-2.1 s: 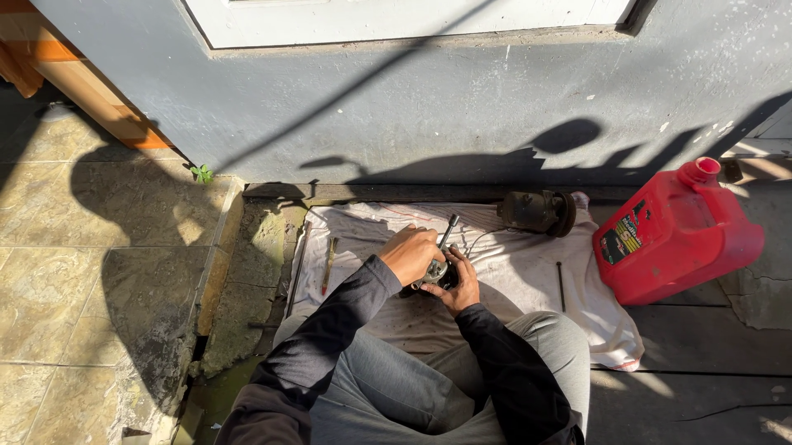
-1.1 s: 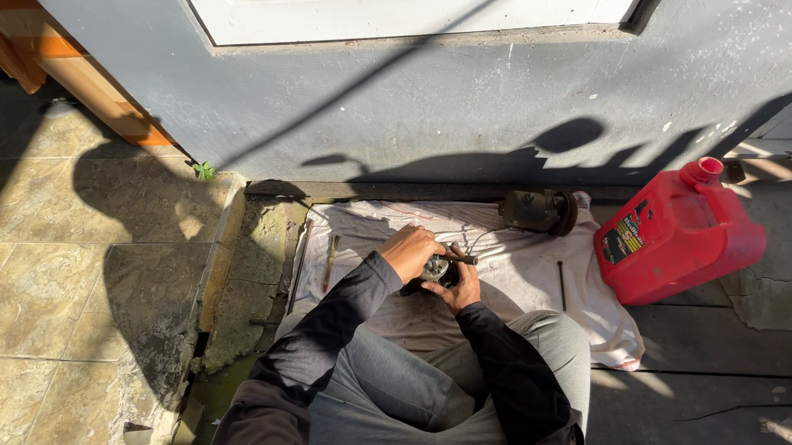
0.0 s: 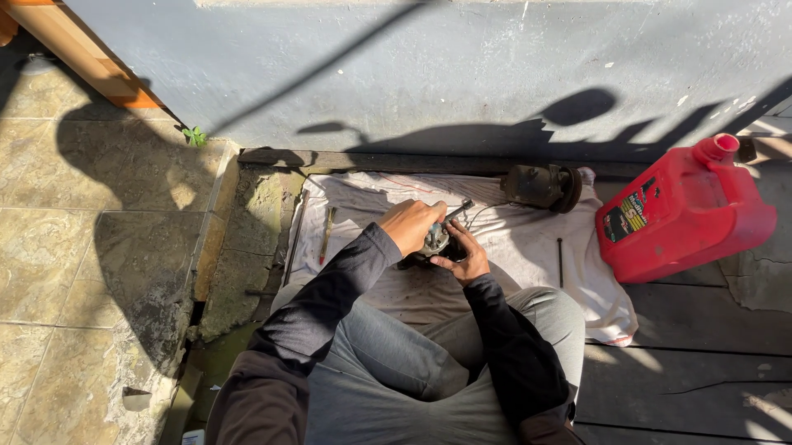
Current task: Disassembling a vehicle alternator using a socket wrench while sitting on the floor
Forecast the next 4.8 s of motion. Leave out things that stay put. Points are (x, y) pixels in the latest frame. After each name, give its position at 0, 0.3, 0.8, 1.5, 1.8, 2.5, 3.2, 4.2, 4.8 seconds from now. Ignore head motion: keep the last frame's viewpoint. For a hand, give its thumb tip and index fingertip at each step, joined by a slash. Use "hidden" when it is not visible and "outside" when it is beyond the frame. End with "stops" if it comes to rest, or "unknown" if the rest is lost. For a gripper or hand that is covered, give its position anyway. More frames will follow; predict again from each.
Y-shaped socket wrench: (444, 220) (446, 228) (430, 220) (444, 218) (437, 235) (440, 222) (436, 226) (440, 239) (436, 222)
left hand: (422, 230)/(436, 219) (424, 225)/(440, 227) (448, 237)/(434, 235) (422, 237)/(435, 232) (421, 229)/(440, 232) (428, 243)/(438, 240) (432, 230)/(441, 240) (425, 235)/(441, 233) (429, 233)/(434, 243)
right hand: (428, 260)/(446, 224) (435, 255)/(445, 228) (443, 249)/(445, 227) (456, 235)/(453, 217) stops

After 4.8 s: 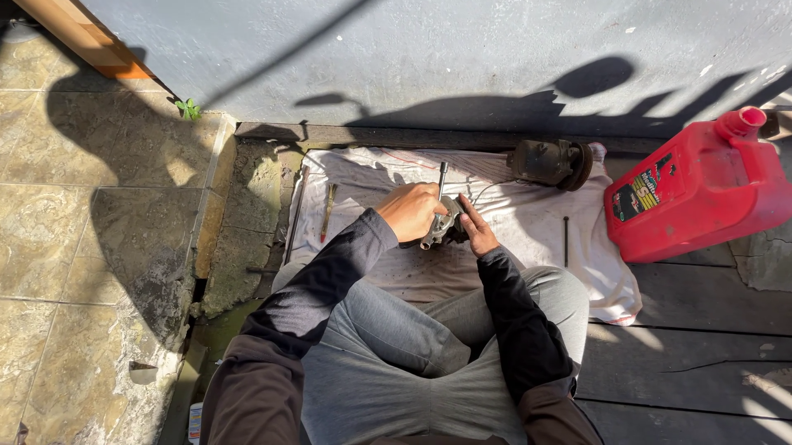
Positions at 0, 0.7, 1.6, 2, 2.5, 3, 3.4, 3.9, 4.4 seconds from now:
Y-shaped socket wrench: (439, 198) (438, 215) (439, 219) (439, 199) (443, 212) (441, 200) (441, 209) (444, 205) (441, 212)
left hand: (432, 209)/(438, 219) (428, 207)/(439, 212) (427, 210)/(438, 214) (435, 220)/(434, 223) (427, 207)/(444, 202) (436, 226)/(439, 225) (424, 215)/(448, 179) (434, 212)/(442, 219) (422, 220)/(441, 200)

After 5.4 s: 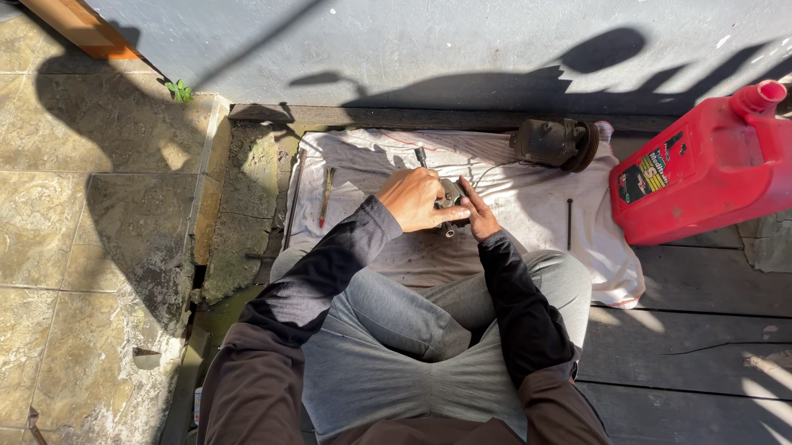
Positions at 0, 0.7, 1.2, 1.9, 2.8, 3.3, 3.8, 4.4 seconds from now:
left hand: (463, 205)/(434, 203) (428, 194)/(451, 184) (434, 193)/(444, 200) (424, 205)/(443, 160) (435, 195)/(451, 168) (432, 195)/(443, 178) (464, 180)/(435, 200) (452, 195)/(434, 199)
right hand: (461, 197)/(459, 177) (459, 198)/(459, 178) (460, 199)/(458, 179) (459, 199)/(458, 179) (457, 198)/(457, 179) (458, 199)/(460, 183) (456, 203)/(453, 197) (457, 200)/(456, 178)

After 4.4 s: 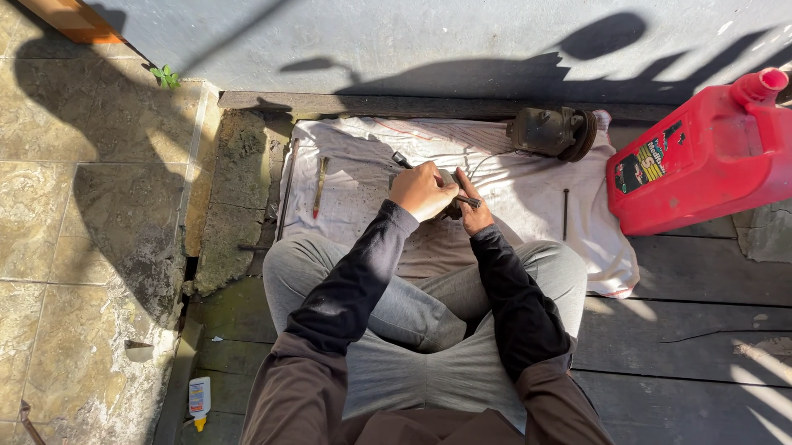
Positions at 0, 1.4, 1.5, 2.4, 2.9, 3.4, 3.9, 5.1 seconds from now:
Y-shaped socket wrench: (439, 184) (433, 172) (427, 175) (433, 170) (444, 159) (439, 162) (445, 168) (441, 175)
left hand: (454, 187)/(436, 190) (437, 191)/(447, 132) (429, 184)/(432, 125) (429, 198)/(428, 156) (430, 189)/(435, 146) (436, 179)/(431, 154) (436, 182)/(442, 157) (458, 193)/(443, 179)

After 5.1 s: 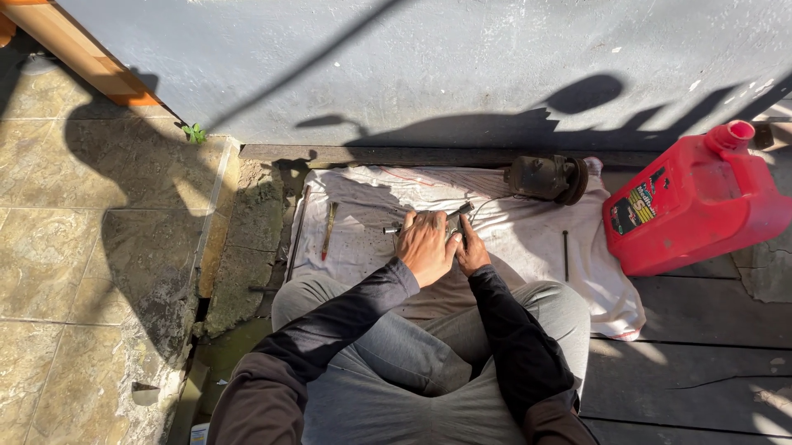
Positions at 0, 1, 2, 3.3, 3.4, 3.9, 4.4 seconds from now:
Y-shaped socket wrench: (442, 220) (442, 231) (436, 229) (439, 232) (436, 224) (362, 215) (368, 247)
left hand: (459, 236)/(445, 223) (464, 240)/(447, 234) (454, 229)/(422, 211) (443, 219)/(449, 215) (440, 210)/(446, 207) (343, 210)/(349, 212) (368, 230)/(369, 247)

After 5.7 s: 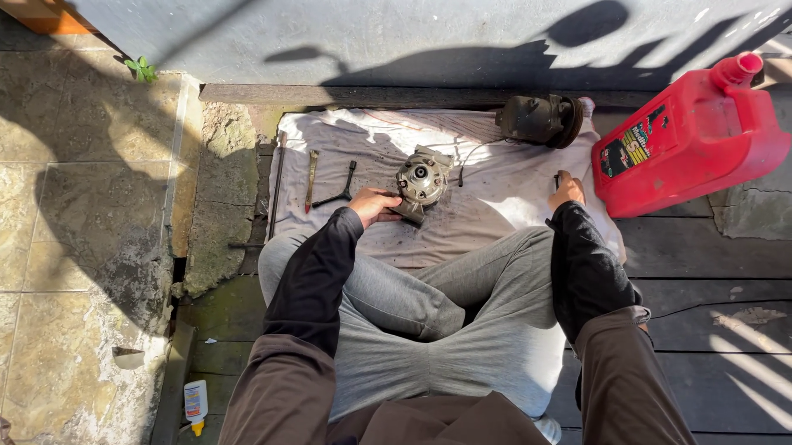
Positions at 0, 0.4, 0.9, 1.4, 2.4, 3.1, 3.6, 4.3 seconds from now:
long dark bolt: (557, 180) (559, 178) (472, 161) (445, 168) (433, 172) hidden hidden hidden
left hand: (402, 200)/(395, 196) (404, 202)/(398, 199) (403, 196)/(400, 195) (401, 193)/(398, 193) (401, 192)/(399, 192) (399, 192)/(398, 192) (347, 188)/(339, 187) (346, 189)/(334, 179)
right hand: (553, 194)/(560, 172) (559, 186)/(561, 181) (502, 146)/(506, 142) (466, 155)/(469, 153) (427, 183)/(417, 176) (424, 200)/(442, 157) (415, 200)/(434, 157) (415, 201)/(433, 157)

